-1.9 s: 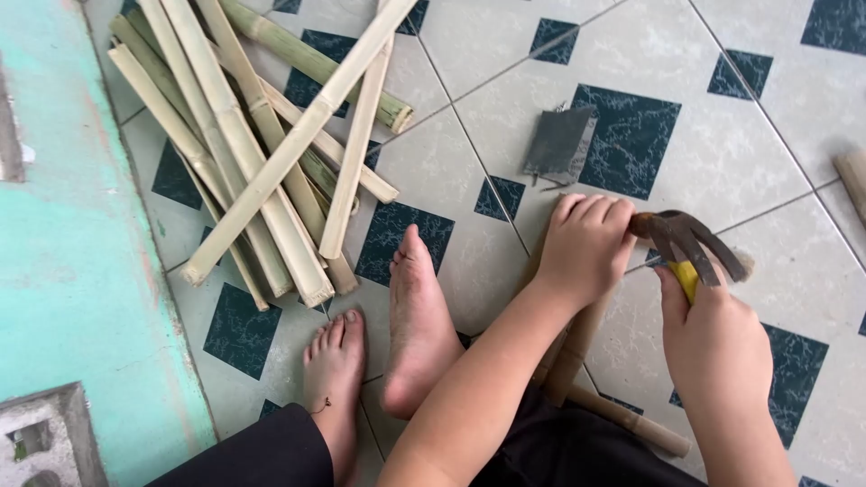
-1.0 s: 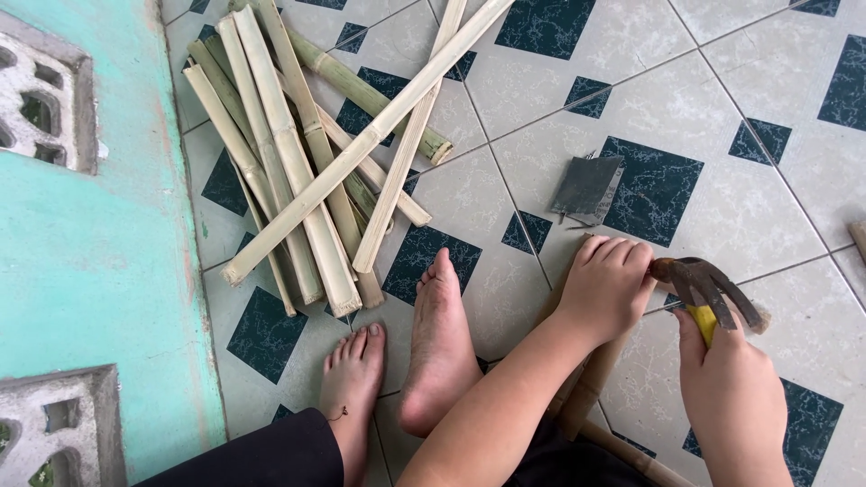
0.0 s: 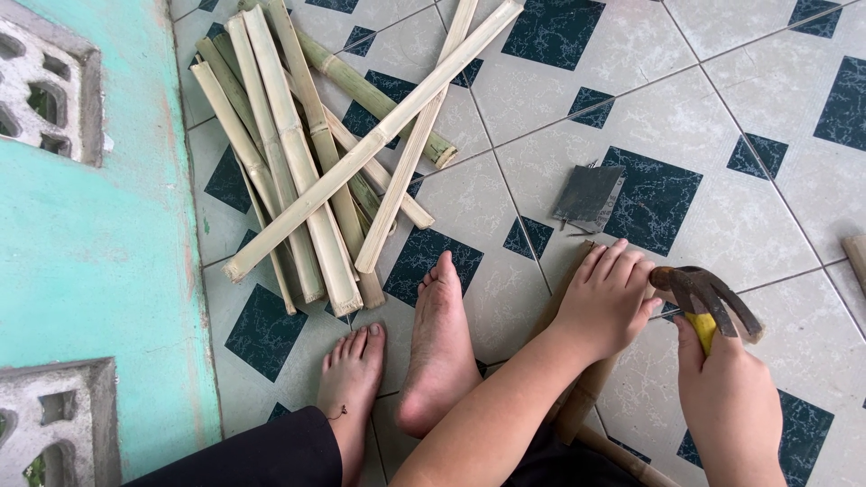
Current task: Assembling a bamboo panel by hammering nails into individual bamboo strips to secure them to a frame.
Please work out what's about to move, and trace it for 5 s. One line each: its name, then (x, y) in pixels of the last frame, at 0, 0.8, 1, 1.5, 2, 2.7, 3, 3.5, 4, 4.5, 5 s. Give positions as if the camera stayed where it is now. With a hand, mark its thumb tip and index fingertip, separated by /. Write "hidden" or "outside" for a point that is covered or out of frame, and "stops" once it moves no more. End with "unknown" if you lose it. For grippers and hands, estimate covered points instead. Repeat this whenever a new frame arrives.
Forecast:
claw hammer with yellow and black handle: (701, 321) (705, 320) (722, 319) (752, 317) (743, 323) (723, 330) (719, 331) (713, 332) (711, 330) stops
bamboo panel with two cross poles: (560, 392) (547, 326) (552, 318) (570, 323) (570, 319) stops
short brown bamboo strip: (593, 379) (593, 381) (596, 377) (611, 378) (613, 379) (620, 371) (622, 368) (620, 367) stops
left hand: (655, 303)/(647, 266) (647, 310)/(646, 271) (651, 297)/(649, 264) (666, 300)/(657, 266) (670, 285)/(667, 273) (660, 281)/(658, 291) (661, 281)/(665, 271) (661, 278)/(665, 280) (660, 278)/(668, 265) stops
right hand: (679, 324)/(702, 374) (685, 324)/(708, 358) (701, 321)/(712, 348) (733, 317)/(745, 359) (721, 319)/(737, 363) (705, 330)/(730, 310) (702, 329)/(728, 309) (693, 330)/(722, 318) (691, 328)/(722, 311) (686, 329)/(709, 320) (688, 328)/(710, 313)

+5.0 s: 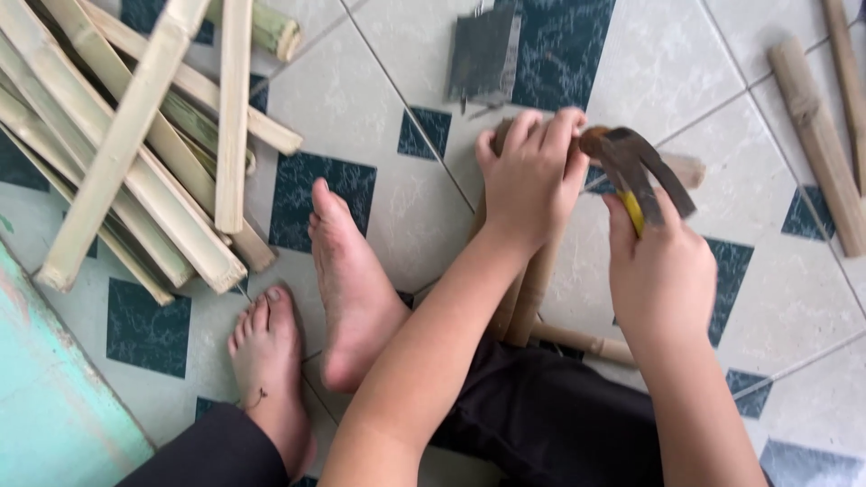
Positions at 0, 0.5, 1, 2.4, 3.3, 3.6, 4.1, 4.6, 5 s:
claw hammer with yellow and black handle: (631, 203) (628, 200) (626, 200) (645, 212) (629, 204) (631, 215) (815, 182) (836, 191) (823, 194)
bamboo panel with two cross poles: (482, 222) (480, 224) (479, 221) (477, 217) (475, 232) (469, 244) (526, 211) (527, 186) (529, 164)
short brown bamboo strip: (541, 264) (539, 267) (539, 264) (535, 261) (535, 277) (533, 286) (572, 202) (564, 194) (558, 187)
left hand: (573, 151)/(582, 129) (574, 151)/(581, 130) (572, 147)/(579, 134) (571, 149)/(576, 134) (586, 186)/(553, 123) (576, 200)/(540, 136) (586, 196)/(589, 113) unknown
right hand: (612, 204)/(633, 179) (609, 200)/(635, 171) (607, 201)/(630, 191) (622, 206)/(648, 192) (608, 205)/(633, 175) (610, 216)/(639, 197) (796, 162)/(784, 206) (816, 158)/(808, 219) (807, 158)/(798, 216)

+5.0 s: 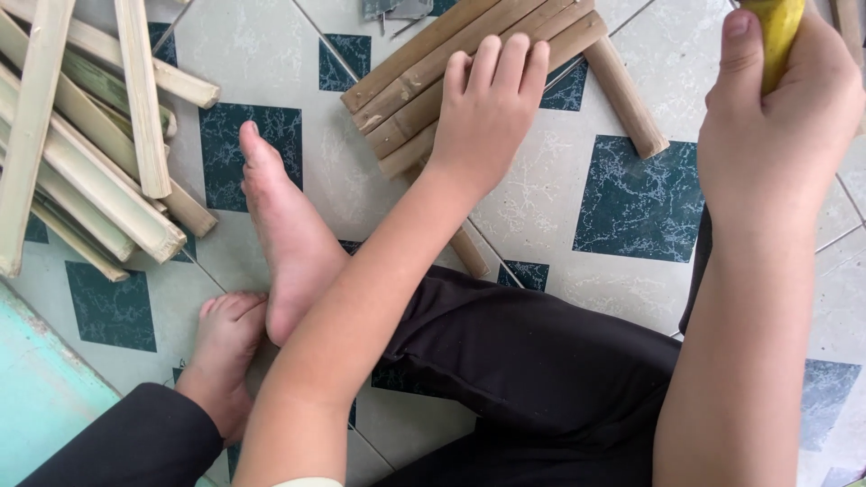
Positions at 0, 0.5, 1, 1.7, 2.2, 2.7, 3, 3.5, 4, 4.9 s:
claw hammer with yellow and black handle: (775, 47) (718, 60) (696, 77) (625, 147) (666, 130) (644, 126) (636, 123) (594, 135) (634, 129) (631, 135)
bamboo panel with two cross poles: (453, 74) (449, 32) stops
short brown bamboo strip: (490, 97) (482, 124) (452, 112) (466, 63) (520, 93) (544, 99) (416, 88) (474, 60) (508, 126) (473, 117)
small steel nail: hidden hidden hidden outside (608, 32) hidden hidden hidden hidden hidden
left hand: (509, 78)/(536, 44) (556, 122)/(533, 102) (464, 109)/(464, 147) (480, 80)/(484, 36) (524, 123)/(531, 70) (534, 137)/(536, 82) (438, 83)/(487, 29) (434, 119)/(457, 40) (512, 174)/(504, 120) (479, 139)/(484, 93)
right hand: (754, 6)/(748, 82) (701, 40)/(697, 106) (672, 59)/(702, 90) (567, 136)/(584, 153) (721, 60)/(638, 151) (687, 39)/(598, 127) (634, 53)/(613, 110) (599, 57)/(574, 116) (680, 59)/(607, 129) (617, 83)/(603, 137)

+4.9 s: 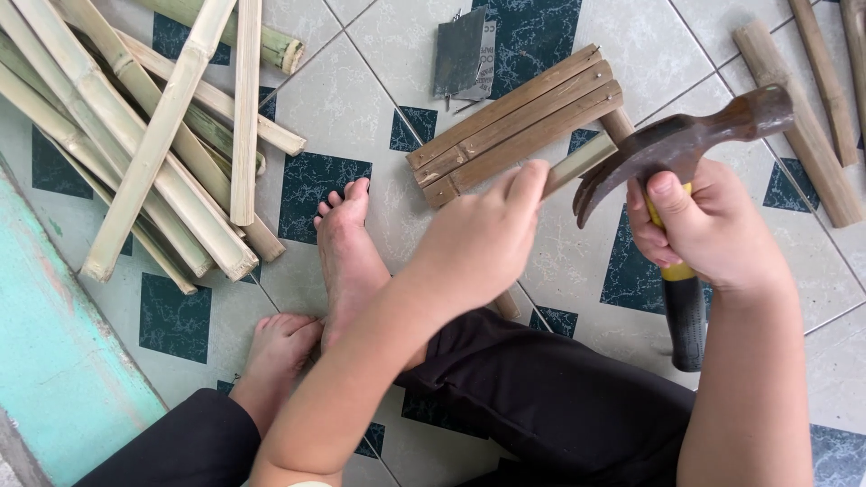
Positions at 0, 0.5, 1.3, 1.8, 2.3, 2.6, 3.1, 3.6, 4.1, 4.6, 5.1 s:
claw hammer with yellow and black handle: (666, 216) (665, 203) (658, 199) (626, 243) (623, 261) (659, 223) (666, 195) (736, 190) (765, 217) stops
short brown bamboo strip: (534, 189) (516, 201) (498, 275) (440, 287) (448, 282) (442, 280) (333, 219) (355, 223) (502, 253) (536, 270) (542, 233)
left hand: (538, 207)/(544, 172) (510, 209)/(516, 191) (536, 227)/(547, 228) (493, 255)/(482, 262) (449, 293)/(450, 290) (453, 297)/(444, 305) (388, 200)/(377, 214) (398, 210)/(391, 216) (546, 240)/(549, 264) (585, 259)/(585, 275) (584, 231)/(576, 234)
right hand: (657, 180)/(642, 215) (620, 188)/(662, 246) (617, 178)/(643, 227) (602, 213)/(604, 240) (564, 234)/(613, 264) (652, 210)/(649, 230) (668, 205)/(672, 206) (710, 199)/(734, 201) (740, 140)/(742, 142) (613, 203)/(598, 178) (621, 166)/(612, 155)

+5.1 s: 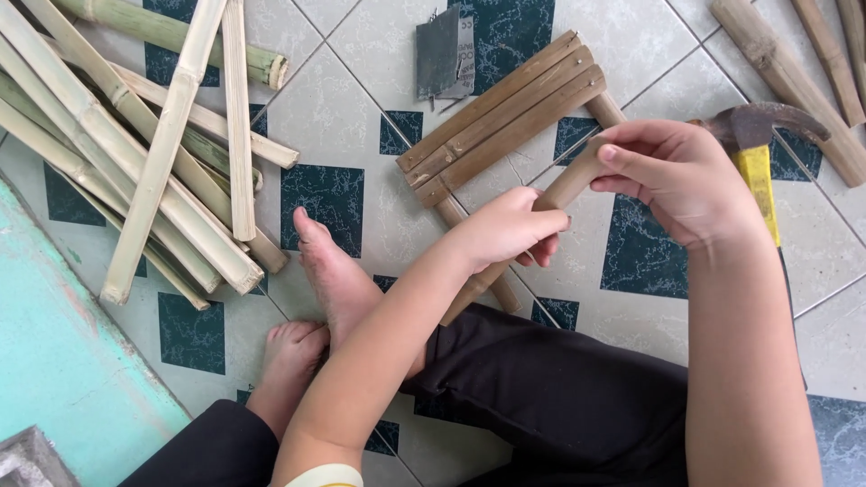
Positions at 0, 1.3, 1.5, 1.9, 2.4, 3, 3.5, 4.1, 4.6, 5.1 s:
bamboo panel with two cross poles: (502, 118) (502, 118) (502, 118) (502, 118) (492, 128) stops
short brown bamboo strip: (528, 227) (510, 206) (500, 179) (529, 171) (509, 169) (507, 201) (508, 181) stops
small steel nail: hidden (539, 165) (618, 125) (610, 163) (601, 204) (599, 204) hidden hidden (602, 123) (600, 136)
left hand: (567, 223)/(561, 226) (525, 178)/(544, 177) (525, 177)/(517, 168) (567, 161)/(551, 135) (555, 183)/(550, 132) (517, 179)/(543, 150) (531, 174)/(541, 161) (500, 177)/(520, 172) (557, 157)/(528, 148) (558, 157)/(583, 114)
right hand: (600, 154)/(592, 144) (550, 164)/(548, 161) (632, 113)/(625, 111) (605, 156)/(602, 154) (605, 197)/(595, 208) (602, 193)/(597, 203) (600, 190)/(595, 202) (598, 188)/(597, 199) (616, 131)/(607, 124) (614, 139)/(604, 133)

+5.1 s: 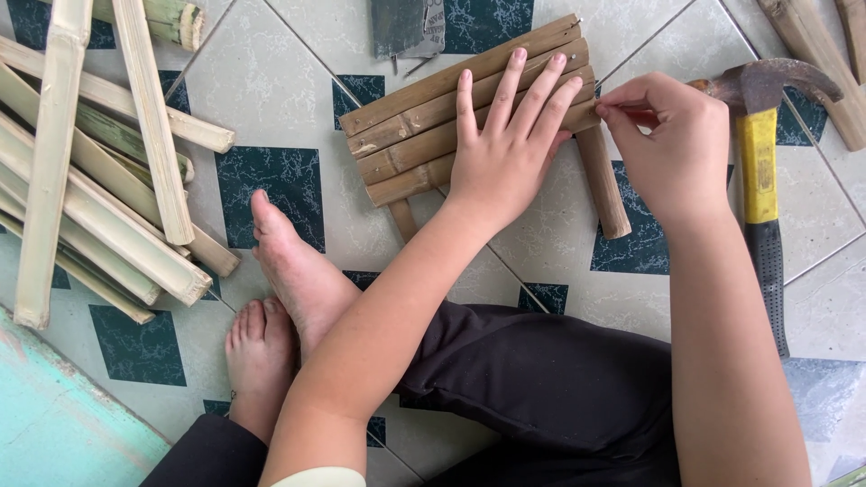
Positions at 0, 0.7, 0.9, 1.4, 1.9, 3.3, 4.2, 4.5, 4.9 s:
claw hammer with yellow and black handle: (758, 170) (758, 170) (758, 170) (758, 170) (758, 170) (824, 110) (696, 167) (681, 176) (673, 161)
left hand: (544, 129)/(575, 78) (559, 131)/(564, 101) (561, 129)/(565, 98) (560, 128)/(569, 98) (560, 128)/(568, 103) (600, 111)/(593, 118) (602, 106)/(590, 123) stops
right hand: (612, 109)/(601, 102) (611, 108)/(600, 105) (615, 113)/(600, 112) (601, 113)/(597, 129) (605, 117)/(600, 122) (787, 109)/(832, 93) (665, 157)/(697, 145) (654, 169)/(691, 152) (652, 162)/(682, 154)

